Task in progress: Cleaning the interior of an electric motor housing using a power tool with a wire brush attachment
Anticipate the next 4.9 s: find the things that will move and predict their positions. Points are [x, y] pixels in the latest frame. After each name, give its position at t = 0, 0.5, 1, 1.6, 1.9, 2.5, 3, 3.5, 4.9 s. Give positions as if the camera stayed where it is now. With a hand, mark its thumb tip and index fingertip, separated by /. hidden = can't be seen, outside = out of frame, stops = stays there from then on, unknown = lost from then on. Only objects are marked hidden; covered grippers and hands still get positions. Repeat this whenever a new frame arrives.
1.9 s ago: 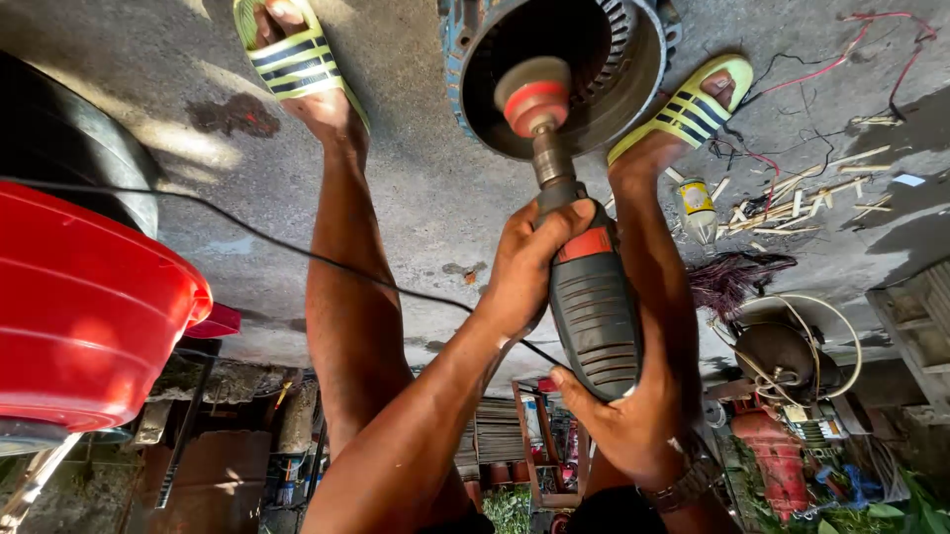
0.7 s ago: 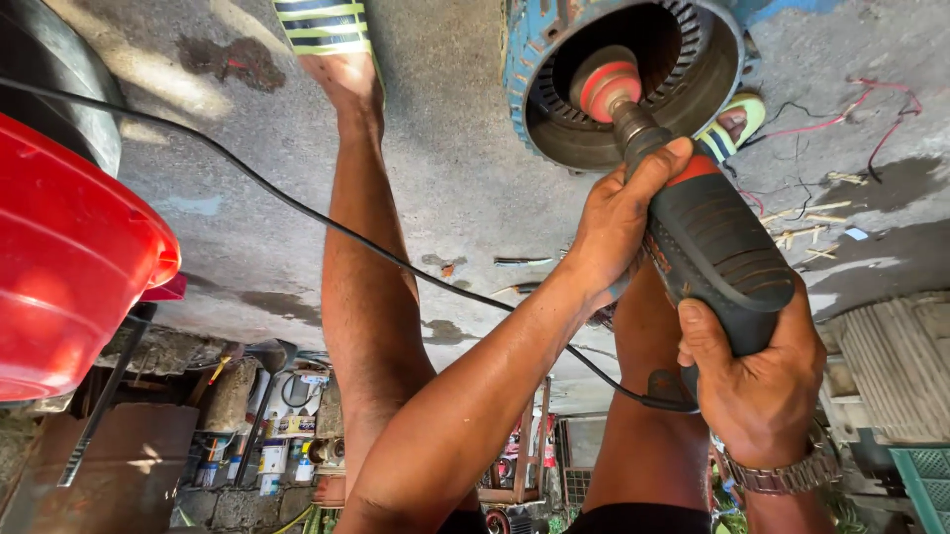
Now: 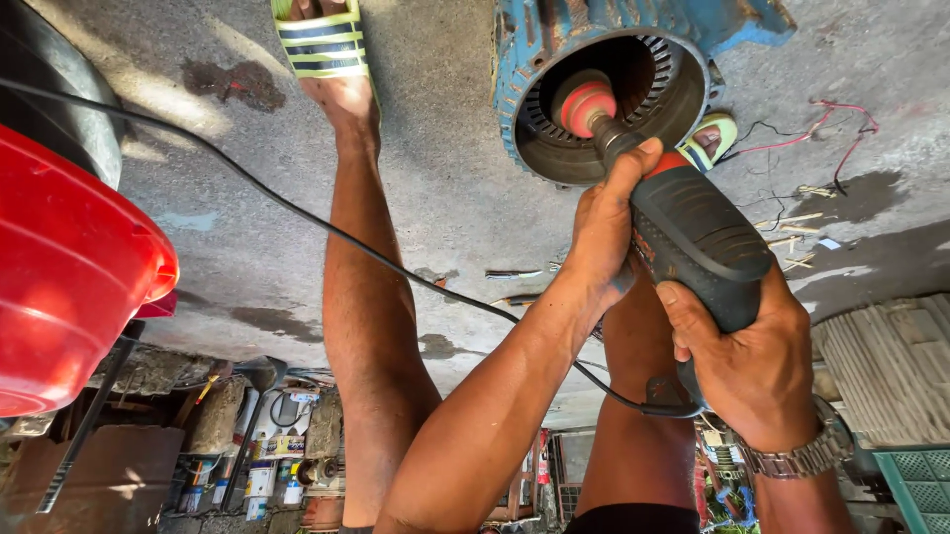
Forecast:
black and red corded drill with wire cup brush: [671, 181] [672, 176] [667, 176] [667, 163] [673, 171] [666, 143] [642, 136] [666, 143] [657, 129]
left hand: [642, 149]/[666, 179] [635, 137]/[665, 166] [631, 135]/[656, 140] [626, 125]/[652, 146] [631, 135]/[658, 157] [632, 103]/[659, 125] [610, 97]/[642, 116] [649, 103]/[674, 114] [622, 88]/[647, 86]
right hand: [667, 299]/[695, 266] [673, 284]/[697, 250] [671, 270]/[689, 249] [676, 262]/[690, 232] [688, 276]/[702, 246] [670, 228]/[686, 197] [637, 227]/[674, 201] [641, 248]/[689, 217] [649, 221]/[671, 193]

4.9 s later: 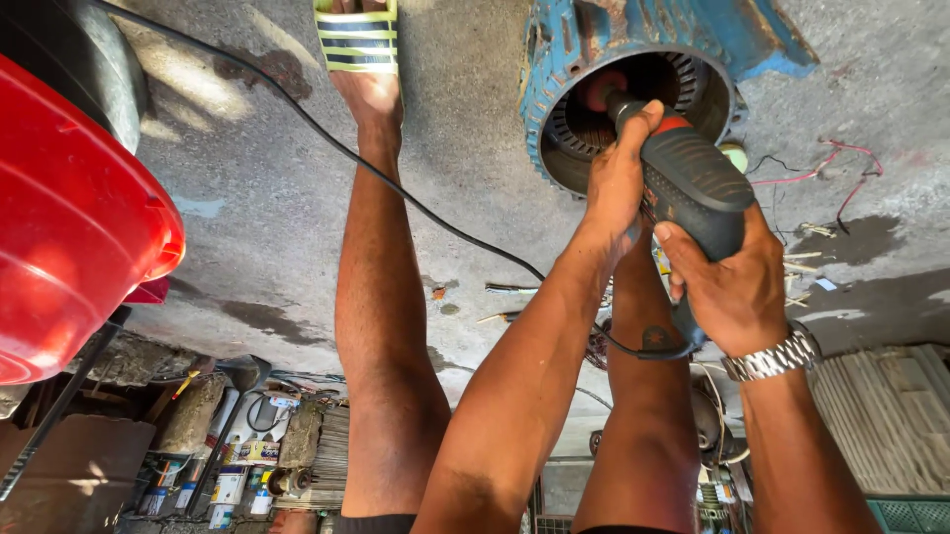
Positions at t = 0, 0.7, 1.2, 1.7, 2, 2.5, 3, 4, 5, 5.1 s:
black and red corded drill with wire cup brush: [677, 151] [678, 150] [690, 157] [685, 161] [684, 170] [686, 176] [681, 172] [683, 185] [680, 178] [679, 171]
left hand: [648, 111]/[668, 115] [652, 112]/[668, 118] [659, 119]/[672, 125] [654, 125]/[672, 135] [652, 135]/[670, 142] [655, 140]/[672, 145] [648, 138]/[667, 142] [645, 150]/[671, 171] [645, 142]/[671, 163] [646, 133]/[669, 163]
right hand: [664, 235]/[687, 211] [665, 231]/[688, 208] [678, 244]/[703, 217] [679, 245]/[697, 225] [675, 257]/[697, 232] [681, 264]/[705, 243] [676, 259]/[700, 241] [683, 283]/[705, 250] [670, 275]/[700, 237] [668, 264]/[695, 220]

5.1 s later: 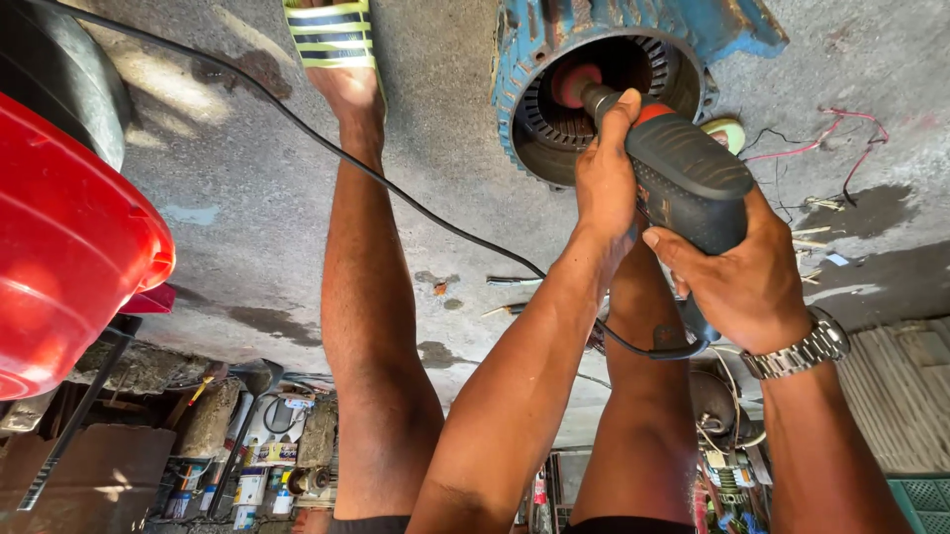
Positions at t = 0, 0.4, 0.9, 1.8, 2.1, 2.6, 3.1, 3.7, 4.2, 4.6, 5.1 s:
black and red corded drill with wire cup brush: [662, 139] [654, 127] [659, 142] [657, 174] [652, 159] [653, 158] [660, 158] [634, 151] [650, 157] [648, 159] [644, 151]
left hand: [624, 101]/[652, 132] [615, 87]/[643, 125] [618, 104]/[647, 131] [608, 138]/[640, 156] [600, 121]/[639, 146] [607, 119]/[638, 135] [619, 120]/[644, 138] [592, 113]/[636, 124] [595, 132]/[631, 135] [587, 134]/[629, 135] [580, 124]/[626, 125]
right hand: [655, 241]/[682, 191] [647, 227]/[676, 183] [667, 260]/[697, 197] [681, 301]/[710, 219] [679, 290]/[712, 195] [669, 279]/[702, 200] [670, 281]/[708, 197] [664, 266]/[696, 170] [707, 281]/[719, 166] [708, 281]/[715, 168] [710, 267]/[716, 155]

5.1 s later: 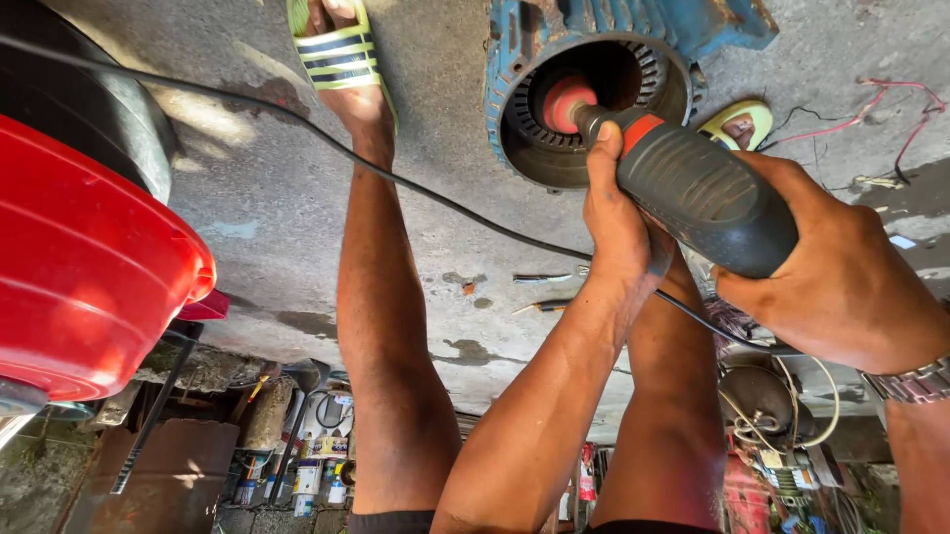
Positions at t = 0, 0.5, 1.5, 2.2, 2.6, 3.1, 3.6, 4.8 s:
black and red corded drill with wire cup brush: [663, 159] [665, 153] [658, 143] [637, 124] [649, 130] [666, 180] [672, 154] [686, 165]
left hand: [596, 134]/[646, 131] [599, 130]/[647, 132] [599, 120]/[641, 120] [593, 91]/[629, 106] [607, 95]/[637, 108] [622, 142]/[647, 148] [627, 115]/[646, 127] [651, 121]/[662, 140]
right hand: [737, 278]/[740, 160] [732, 278]/[739, 160] [719, 254]/[724, 145] [670, 231]/[698, 135] [671, 239]/[708, 146] [683, 296]/[730, 197] [682, 263]/[738, 174] [680, 283]/[742, 198]

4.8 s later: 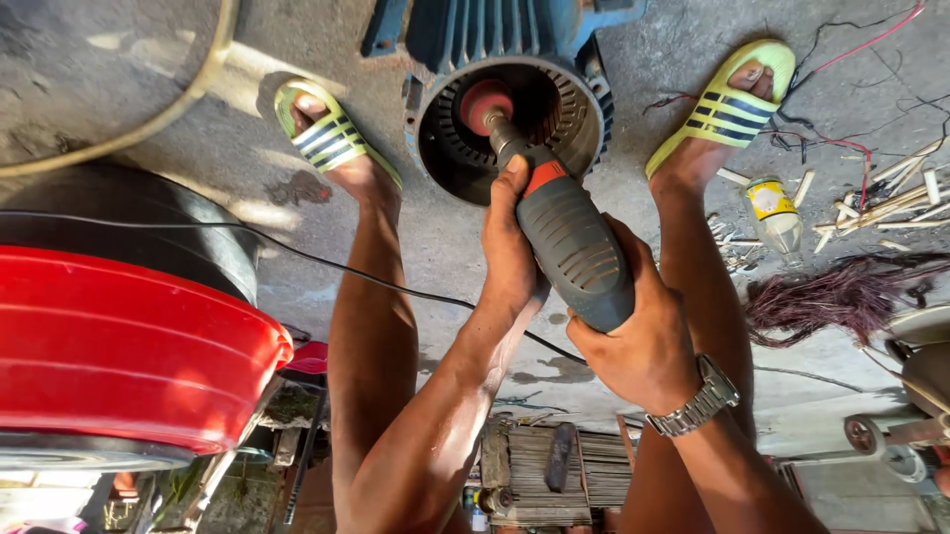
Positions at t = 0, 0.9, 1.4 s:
black and red corded drill with wire cup brush: [554, 199] [534, 241] [538, 299]
left hand: [507, 169]/[546, 172] [498, 204]/[533, 204] [522, 265]/[544, 263]
right hand: [576, 313]/[604, 221] [553, 357]/[591, 267] [521, 419]/[585, 339]

